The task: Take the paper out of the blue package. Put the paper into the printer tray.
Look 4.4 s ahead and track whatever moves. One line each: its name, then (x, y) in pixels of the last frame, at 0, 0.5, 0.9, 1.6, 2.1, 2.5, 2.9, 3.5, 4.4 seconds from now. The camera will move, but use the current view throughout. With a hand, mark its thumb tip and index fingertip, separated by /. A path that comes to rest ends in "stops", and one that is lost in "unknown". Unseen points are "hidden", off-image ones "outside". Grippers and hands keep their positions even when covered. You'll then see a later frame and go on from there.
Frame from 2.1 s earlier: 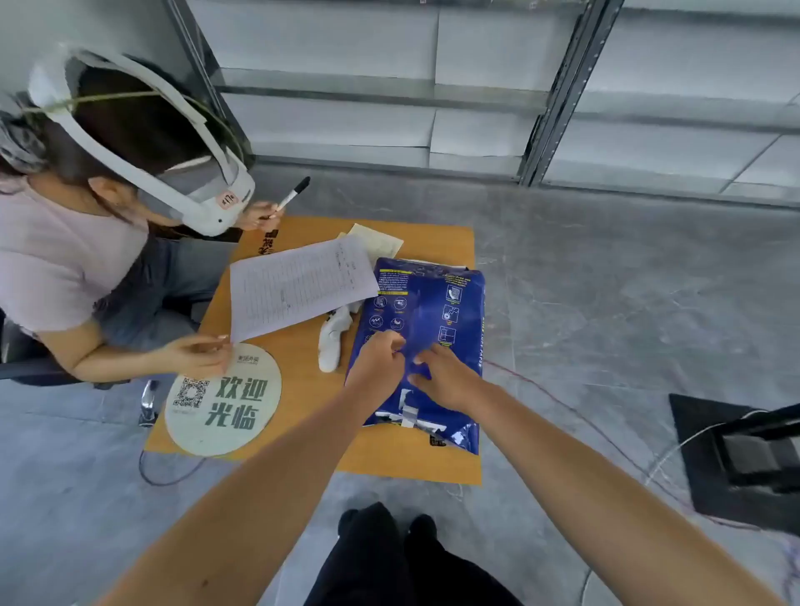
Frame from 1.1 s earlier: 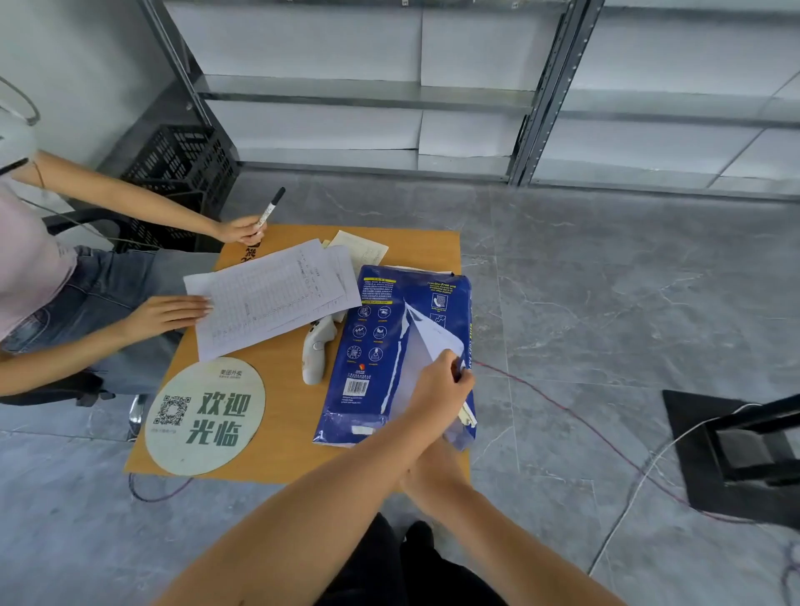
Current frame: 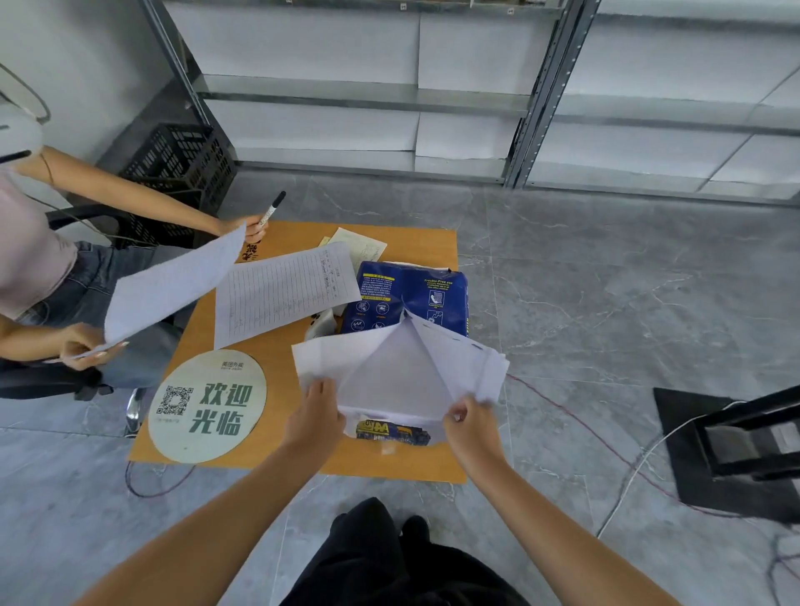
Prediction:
stack of white paper: (398, 371) (398, 371) (401, 370) (394, 397) (393, 406) (391, 419) (388, 433) outside hidden
left hand: (336, 407)/(335, 395) (336, 405)/(334, 398) (335, 409)/(334, 399) (339, 408)/(337, 426) (329, 418)/(339, 447) (364, 434)/(365, 438) (359, 429)/(363, 425) (288, 564)/(298, 564) unknown
right hand: (452, 417)/(450, 416) (457, 406)/(452, 408) (450, 403)/(464, 406) (446, 440)/(446, 440) (448, 440)/(437, 436) (427, 423)/(443, 411) (430, 418)/(430, 417) (388, 584)/(391, 576) unknown

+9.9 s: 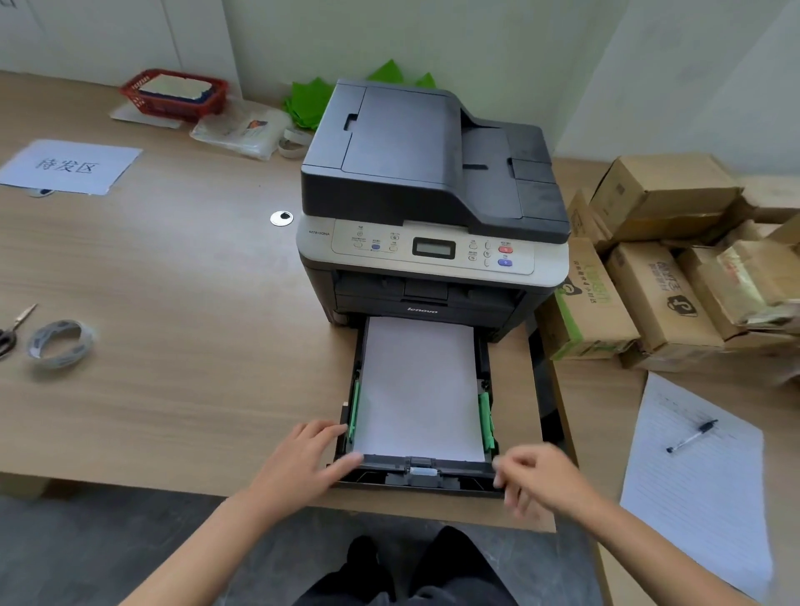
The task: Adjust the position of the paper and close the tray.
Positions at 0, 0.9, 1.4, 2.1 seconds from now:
black printer paper tray: (421, 407) (421, 407) (422, 401) (420, 342)
left hand: (360, 454)/(349, 419) (356, 401)/(362, 389) (329, 485)/(300, 498) (350, 356)/(348, 364)
right hand: (498, 463)/(498, 487) (502, 410)/(497, 394) (502, 504)/(500, 481) (477, 366)/(477, 380)

